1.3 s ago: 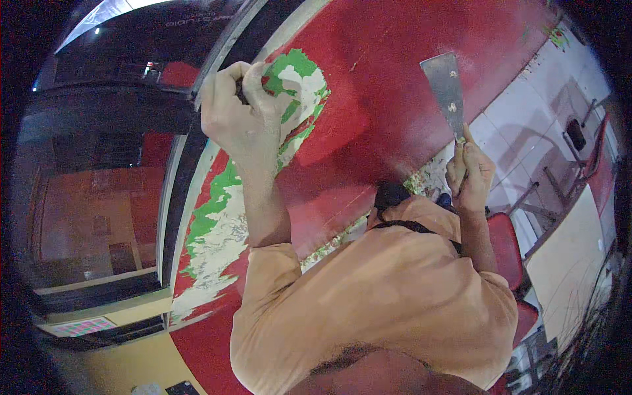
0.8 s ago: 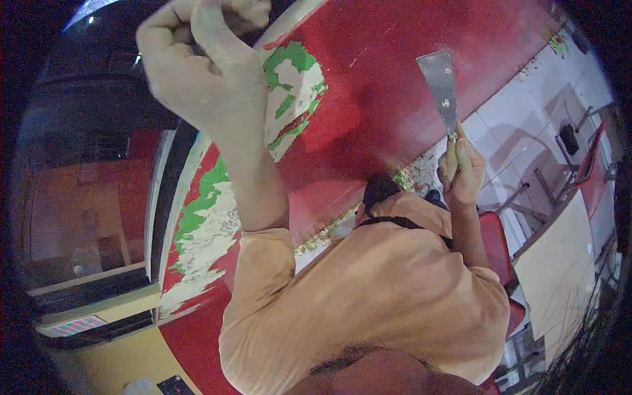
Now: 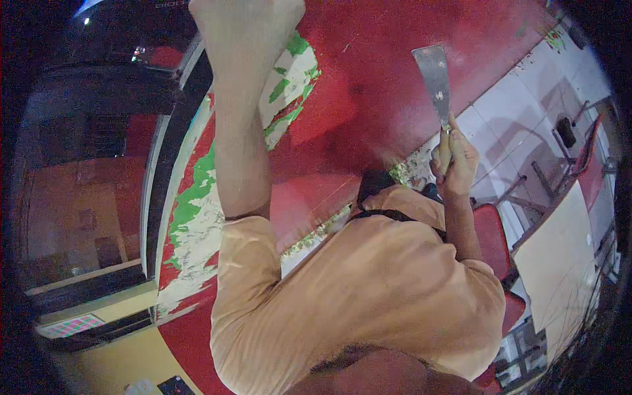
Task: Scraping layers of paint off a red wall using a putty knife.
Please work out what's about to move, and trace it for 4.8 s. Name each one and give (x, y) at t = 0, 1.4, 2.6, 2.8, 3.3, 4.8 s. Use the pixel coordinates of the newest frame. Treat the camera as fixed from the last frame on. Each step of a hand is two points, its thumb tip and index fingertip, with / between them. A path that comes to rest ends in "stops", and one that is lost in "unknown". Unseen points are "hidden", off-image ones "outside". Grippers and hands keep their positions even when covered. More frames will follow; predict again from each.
metal putty knife: (441, 107) (489, 120) (299, 137) (297, 146) (297, 155) (319, 163)
left hand: outside (276, 106)/(219, 110) (293, 129)/(314, 134) (288, 136)/(309, 140) (288, 143)/(306, 155) (302, 150)/(321, 149)
right hand: (455, 132)/(442, 120) (491, 148)/(483, 133) (323, 179)/(322, 165) (319, 180)/(319, 171) (317, 186)/(317, 176) (341, 187)/(343, 184)

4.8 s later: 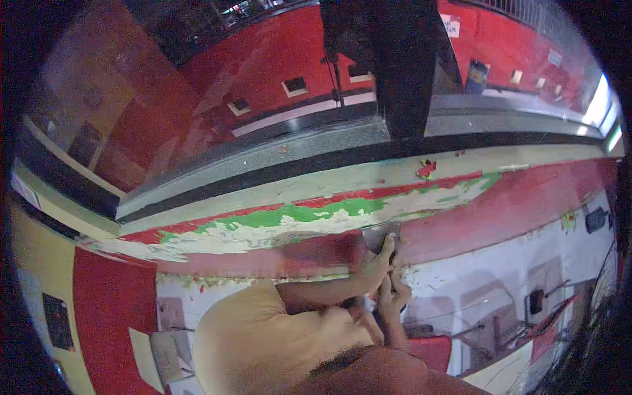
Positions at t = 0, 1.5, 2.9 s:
metal putty knife: (387, 251) (394, 249) (395, 224)
left hand: (393, 236)/(404, 245) (401, 236)/(410, 245) (408, 217)/(415, 225)
right hand: (386, 278)/(386, 276) (391, 274)/(393, 266) (389, 261)/(389, 252)

